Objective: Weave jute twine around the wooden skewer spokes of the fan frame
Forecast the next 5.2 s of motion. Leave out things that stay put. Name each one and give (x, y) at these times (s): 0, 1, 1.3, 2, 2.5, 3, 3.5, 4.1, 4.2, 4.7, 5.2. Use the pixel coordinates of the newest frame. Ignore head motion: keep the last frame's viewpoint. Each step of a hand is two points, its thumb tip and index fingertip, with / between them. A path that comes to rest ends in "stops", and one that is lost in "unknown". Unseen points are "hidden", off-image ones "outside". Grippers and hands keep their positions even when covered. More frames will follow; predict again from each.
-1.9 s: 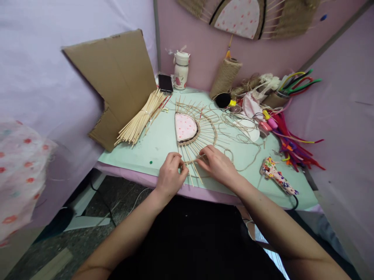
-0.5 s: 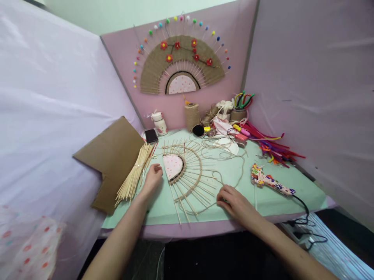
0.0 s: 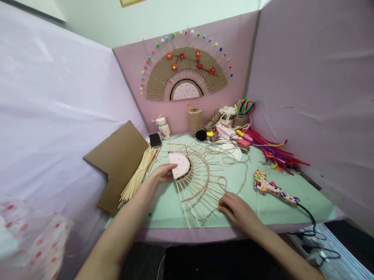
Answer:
wooden skewer fan frame with pink semicircle base: (188, 167) (183, 142) (179, 142) (182, 144) (183, 143) (186, 142) (194, 139) (170, 139) (167, 140) (178, 141) (192, 143)
loose jute twine strand: (225, 184) (227, 179) (223, 178) (219, 175) (204, 176) (204, 176) (204, 176) (204, 176) (204, 176) (209, 173) (209, 181)
left hand: (178, 166)/(176, 165) (180, 150)/(177, 144) (177, 152)/(174, 146) (183, 156)/(178, 148) (186, 157)/(182, 149) (190, 157)/(192, 155) (197, 160)/(196, 150) (174, 158)/(165, 144) (171, 158)/(166, 144) (180, 156)/(174, 144) (189, 159)/(191, 148)
right hand: (220, 205)/(221, 210) (237, 183)/(233, 178) (236, 182)/(230, 174) (217, 178)/(213, 177) (231, 178)/(231, 159) (223, 155)/(221, 147) (227, 150)/(226, 139) (192, 179)/(190, 174) (197, 177)/(196, 173) (216, 167)/(214, 167) (216, 178)/(211, 177)

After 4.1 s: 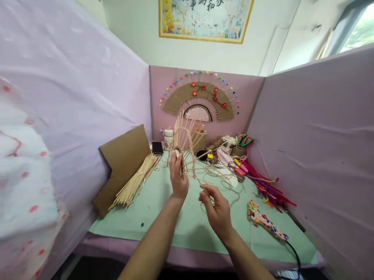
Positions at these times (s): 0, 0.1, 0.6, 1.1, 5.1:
wooden skewer fan frame with pink semicircle base: (184, 151) (180, 151) (191, 154) (202, 159) hidden
loose jute twine strand: (221, 189) (221, 189) (219, 190) (214, 199) (223, 188)
floral patterned hot glue gun: (265, 222) (265, 222) (265, 222) (265, 222) (197, 190)
left hand: (184, 169)/(181, 154) (180, 168)/(180, 154) (190, 169)/(188, 156) (197, 174)/(202, 164) unknown
right hand: (202, 193)/(200, 187) (207, 191)/(204, 188) (223, 187)/(219, 186) (217, 199)/(212, 196) (187, 196)/(185, 218)

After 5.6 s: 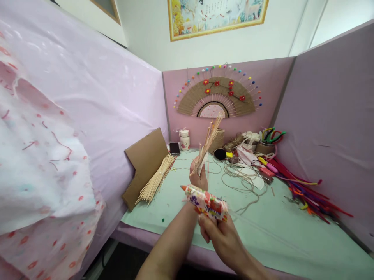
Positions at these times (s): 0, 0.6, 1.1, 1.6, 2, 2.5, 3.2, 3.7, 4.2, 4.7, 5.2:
wooden skewer fan frame with pink semicircle base: (205, 151) (217, 152) (205, 151) (201, 152) (200, 153) (203, 157) (200, 164) stops
loose jute twine strand: (241, 189) (241, 189) (241, 189) (233, 202) (244, 209) (248, 210) (250, 209) (261, 208) (241, 195) (237, 192) (239, 192)
floral patterned hot glue gun: (207, 205) (295, 215) (296, 219) stops
left hand: (203, 165)/(202, 156) (210, 167)/(215, 158) (211, 166)/(220, 160) (209, 167)/(218, 162) (210, 173)/(218, 171) (207, 171)/(217, 168) (206, 177)/(215, 169) (203, 176)/(212, 169) (204, 176)/(212, 170) (206, 178)/(215, 172) (208, 179)/(216, 174)
right hand: (201, 213)/(201, 230) (300, 221)/(299, 214) (243, 200)/(247, 184) (245, 200)/(236, 187) (255, 202)/(253, 204) (251, 193)/(253, 199) (277, 200)/(281, 200) (317, 201)/(330, 212) (242, 193)/(241, 189) (240, 189)/(240, 191) (241, 189)/(244, 195)

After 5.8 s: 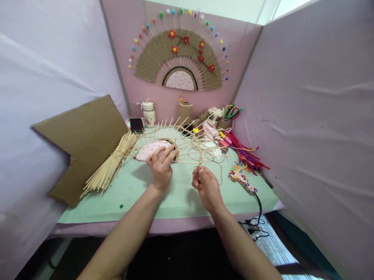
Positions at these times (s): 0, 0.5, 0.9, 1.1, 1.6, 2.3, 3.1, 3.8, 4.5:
wooden skewer fan frame with pink semicircle base: (161, 142) (162, 133) (175, 138) (179, 136) (148, 124) (163, 125) (170, 130) (188, 154) (189, 156)
loose jute twine strand: (202, 166) (202, 171) (202, 177) (196, 178) (192, 160) (197, 160) (198, 165) (196, 189) (215, 187)
left hand: (169, 157)/(179, 150) (163, 154)/(172, 146) (174, 157)/(181, 150) (175, 157)/(176, 149) (149, 150)/(150, 141) (136, 143)/(136, 142) (165, 164)/(156, 134) (197, 175)/(197, 155) (197, 175)/(198, 167)
right hand: (199, 168)/(197, 173) (216, 164)/(215, 171) (205, 170)/(205, 165) (190, 161)/(190, 164) (132, 143)/(135, 146) (149, 139)/(153, 144) (158, 144)/(159, 148) (201, 175)/(201, 176) (226, 196)/(222, 193)

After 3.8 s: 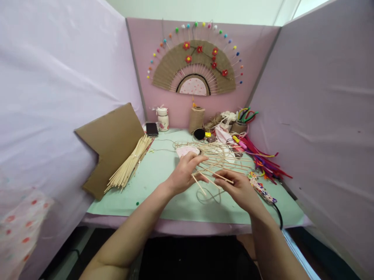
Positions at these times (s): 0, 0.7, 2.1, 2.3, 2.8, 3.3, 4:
wooden skewer fan frame with pink semicircle base: (200, 157) (202, 160) (180, 128) (177, 129) (177, 131) (176, 133) (178, 135)
loose jute twine strand: (209, 193) (226, 192) (204, 156) (205, 157) (206, 163) (205, 155) (203, 176)
left hand: (209, 178)/(209, 158) (209, 178)/(210, 170) (148, 121)/(156, 116) (145, 128)/(152, 120) (148, 131)/(152, 126) (152, 134)/(156, 129) (158, 138)/(162, 133)
right hand: (214, 179)/(214, 180) (240, 201)/(235, 198) (189, 122)/(188, 124) (186, 126)/(186, 129) (186, 131)/(187, 134) (202, 121)/(202, 127) (184, 106)/(181, 116)

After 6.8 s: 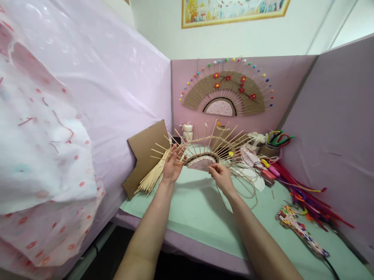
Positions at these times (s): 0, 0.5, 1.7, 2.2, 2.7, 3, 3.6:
left hand: (177, 152)/(176, 146) (177, 156)/(176, 147) (178, 159)/(173, 148) (178, 160)/(173, 147) stops
right hand: (208, 166)/(209, 170) (207, 166)/(207, 171) (205, 169)/(206, 173) (192, 177)/(199, 158) (192, 169)/(189, 158) (189, 173)/(188, 157) (179, 149)/(181, 154)

